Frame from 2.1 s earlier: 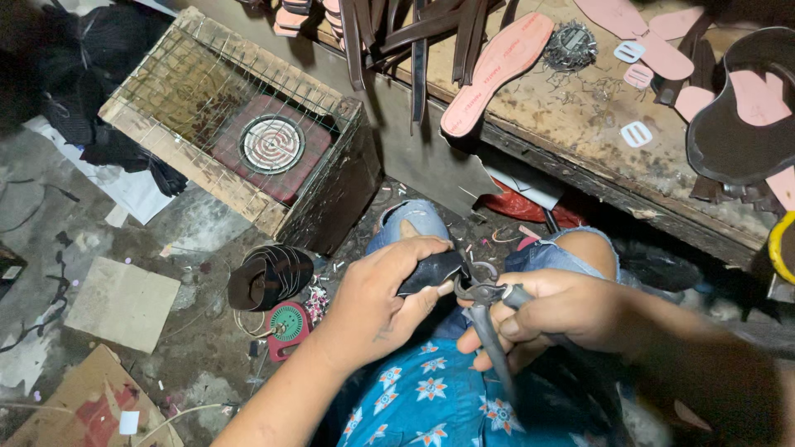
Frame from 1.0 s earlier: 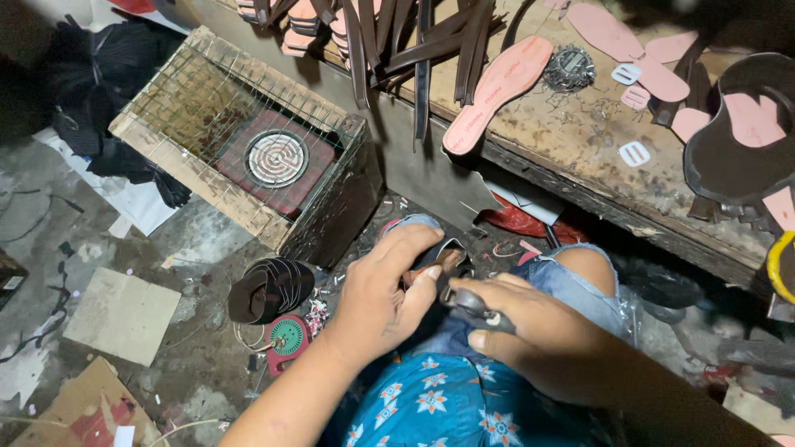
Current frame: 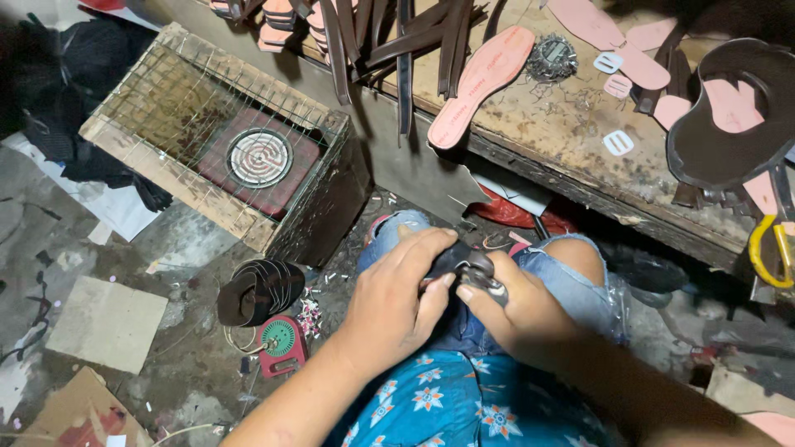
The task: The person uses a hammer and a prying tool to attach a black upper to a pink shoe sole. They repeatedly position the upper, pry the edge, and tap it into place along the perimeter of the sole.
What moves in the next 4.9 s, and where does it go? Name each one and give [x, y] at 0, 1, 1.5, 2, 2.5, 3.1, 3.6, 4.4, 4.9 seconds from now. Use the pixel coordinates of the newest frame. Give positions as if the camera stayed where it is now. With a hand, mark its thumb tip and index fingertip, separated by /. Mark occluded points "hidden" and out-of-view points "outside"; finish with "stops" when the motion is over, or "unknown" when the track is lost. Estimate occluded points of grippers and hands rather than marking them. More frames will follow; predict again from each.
black shoe upper with pink sole on wooden last: [445, 262] [449, 234] [410, 232] [428, 245] [437, 243] [435, 243] [436, 260] [427, 252] [430, 261]
metal pincers: [484, 283] [486, 237] [451, 242] [459, 258] [469, 260] [463, 257] [470, 292] [458, 271] [460, 296]
left hand: [448, 278]/[449, 233] [451, 246]/[449, 195] [416, 241]/[409, 198] [433, 243]/[445, 226] [442, 248]/[444, 225] [437, 244]/[441, 223] [443, 263]/[439, 237] [430, 259]/[427, 234] [432, 272]/[420, 251]
right hand: [462, 296]/[463, 273] [505, 259]/[520, 240] [449, 259]/[454, 229] [482, 285]/[483, 256] [488, 275]/[488, 259] [458, 264]/[466, 236] [465, 323]/[460, 312] [449, 273]/[459, 253] [460, 322]/[460, 293]

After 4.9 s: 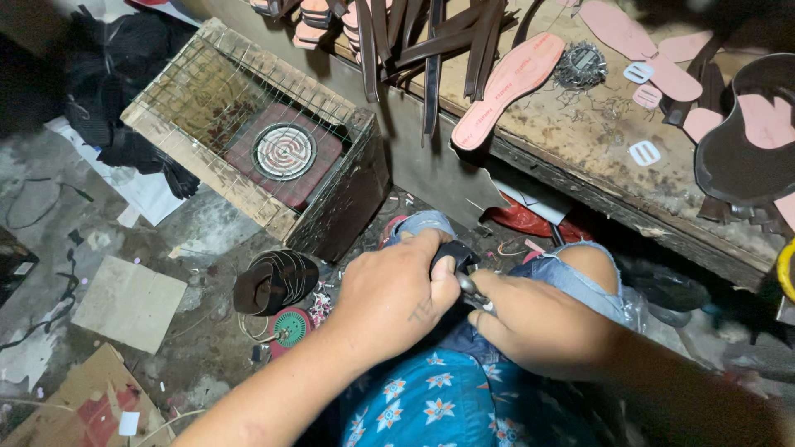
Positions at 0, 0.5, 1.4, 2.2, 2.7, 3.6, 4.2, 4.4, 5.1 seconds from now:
black shoe upper with pink sole on wooden last: [450, 258] [458, 258] [451, 261] [441, 257] [455, 263] [445, 262] [469, 245] [477, 251] [496, 270]
metal pincers: [476, 296] [486, 282] [477, 289] [453, 297] [479, 292] [459, 293] [490, 295] [483, 294] [492, 285]
left hand: [451, 268]/[440, 248] [458, 277]/[447, 251] [448, 284]/[430, 259] [432, 260]/[417, 250] [451, 282]/[433, 261] [446, 272]/[428, 259] [468, 242]/[460, 227] [469, 256]/[461, 238] [487, 270]/[495, 243]
right hand: [475, 321]/[476, 293] [483, 301]/[500, 287] [490, 324]/[484, 285] [454, 334]/[434, 300] [486, 333]/[488, 302] [453, 304]/[465, 288] [480, 305]/[467, 292] [478, 309]/[462, 292] [492, 323]/[510, 299]

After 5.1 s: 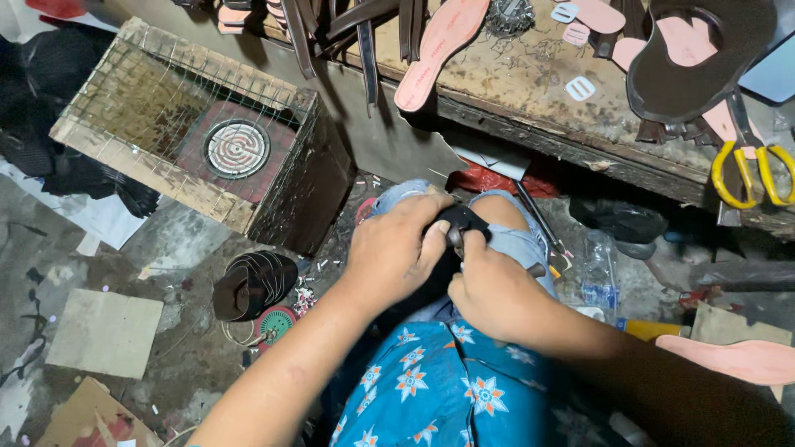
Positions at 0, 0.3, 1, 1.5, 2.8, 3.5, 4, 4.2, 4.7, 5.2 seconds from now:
black shoe upper with pink sole on wooden last: [452, 223] [436, 217] [443, 221] [434, 220] stops
metal pincers: [457, 245] [428, 242] [449, 248] [422, 260] [423, 248] [426, 259] [429, 258] [436, 263] [424, 250] [435, 257]
left hand: [443, 225]/[448, 198] [419, 217]/[419, 204] [432, 231]/[429, 211] [413, 226]/[413, 210] [412, 235]/[409, 216] [418, 242]/[409, 217] [414, 245]/[402, 229] [415, 253]/[403, 231] [413, 237]/[394, 227] [412, 242]/[395, 233]
right hand: [462, 280]/[477, 255] [449, 270]/[446, 244] [449, 268]/[458, 249] [448, 281]/[440, 261] [439, 276]/[438, 255] [443, 273]/[446, 262] [446, 281]/[441, 262] [446, 289]/[454, 271] [445, 266]/[444, 257] [437, 282]/[436, 277]

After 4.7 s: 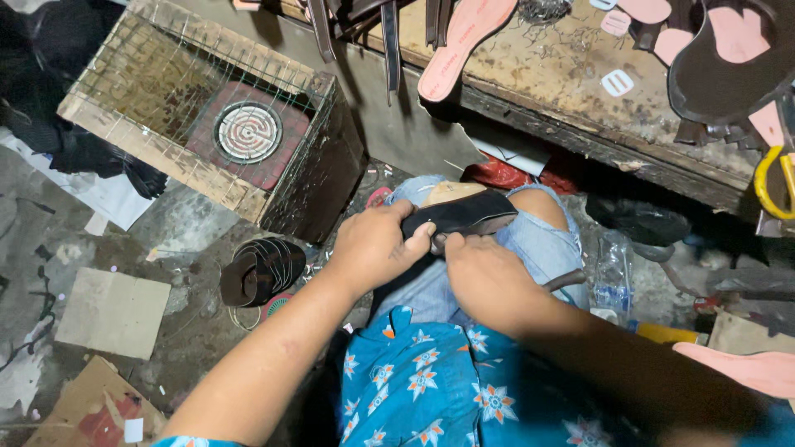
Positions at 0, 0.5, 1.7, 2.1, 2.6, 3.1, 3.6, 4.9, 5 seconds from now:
black shoe upper with pink sole on wooden last: [453, 214] [453, 214] [441, 221] [462, 226] [447, 231] [455, 230] [455, 230] [398, 222] [402, 226]
metal pincers: [440, 246] [452, 252] [442, 293] stops
wooden-handled cobbler hammer: [562, 286] hidden [563, 314] [621, 295] [509, 249] [482, 228] [552, 224] [575, 165] [513, 196]
left hand: [431, 233]/[410, 221] [429, 237]/[412, 227] [408, 239]/[401, 216] [411, 220]/[415, 210] [428, 225]/[418, 203] [426, 228]/[425, 211] [429, 227]/[425, 210] [387, 222]/[380, 183] [398, 228]/[395, 186]
right hand: [461, 263]/[460, 253] [452, 280]/[451, 273] [563, 353]/[584, 333] [602, 356]/[614, 287] [505, 276]/[509, 247] [489, 274]/[488, 246] [486, 251]/[501, 253] [571, 205]/[570, 148] [521, 236]/[520, 177]

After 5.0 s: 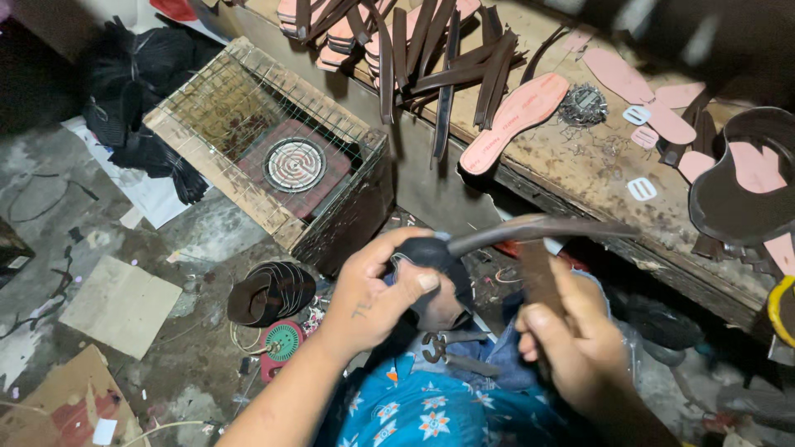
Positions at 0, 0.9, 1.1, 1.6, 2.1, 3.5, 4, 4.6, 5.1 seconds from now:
black shoe upper with pink sole on wooden last: [432, 281] [453, 264] [468, 273] [484, 284] [477, 301] [266, 192] [268, 187] [276, 187] [225, 275]
metal pincers: [455, 351] [455, 351] [455, 351] [455, 351] [455, 351] [636, 330] [638, 332] [638, 333] [620, 306]
wooden-handled cobbler hammer: [539, 273] [633, 201] stops
left hand: [429, 282]/[431, 242] [425, 227]/[423, 220] [442, 239]/[443, 236] [490, 295]/[492, 249] [445, 276]/[480, 280] [255, 213]/[247, 210] [259, 208]/[253, 209] [266, 211]/[256, 207] [201, 278]/[211, 285]
right hand: [539, 311]/[544, 255] [546, 230]/[553, 195] [479, 260]/[487, 223] [509, 264]/[503, 243] [530, 253]/[525, 245] [627, 313]/[616, 309] [631, 312]/[617, 314] [630, 312]/[616, 311] [606, 307]/[592, 300]

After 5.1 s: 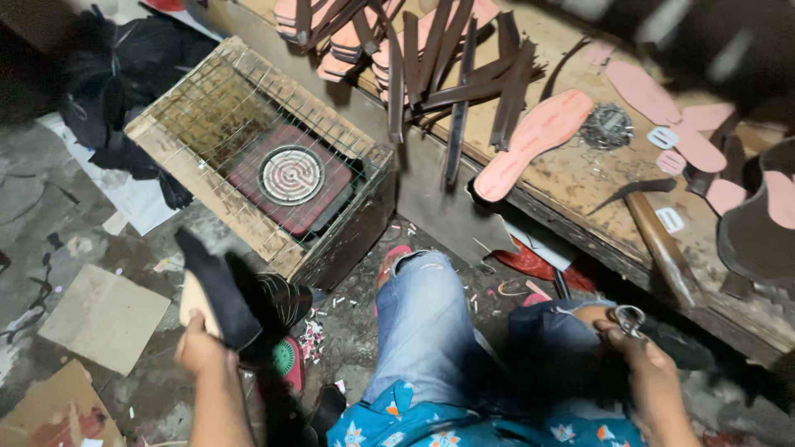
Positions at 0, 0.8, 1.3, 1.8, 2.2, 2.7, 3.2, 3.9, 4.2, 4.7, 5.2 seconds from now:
black shoe upper with pink sole on wooden last: [215, 292] [508, 339] [559, 314] [507, 327] [512, 348] [557, 311] [513, 318] [551, 309] [547, 311] [522, 322] [548, 325]
metal pincers: [631, 329] [657, 352] [658, 316] [619, 360] [639, 384] [616, 321] [606, 337] [621, 330] [611, 336] [597, 340] [581, 354]
left hand: [190, 296]/[200, 302] [489, 295]/[491, 309] [565, 332]/[574, 288] [564, 359]/[581, 323] [577, 379]/[597, 347] [572, 324]/[594, 284] [577, 340]/[600, 306] [588, 328]/[592, 297] [580, 325]/[587, 297] [582, 347]/[602, 318] [575, 353]/[592, 314]
right hand: [616, 331]/[601, 322] [599, 359]/[623, 326] [614, 319]/[634, 308] [597, 375]/[579, 361] [635, 412]/[643, 384] [593, 308]/[609, 304] [595, 358]/[602, 341] [587, 308]/[613, 305] [587, 342]/[586, 338] [595, 359]/[611, 355] [571, 383]/[590, 370]

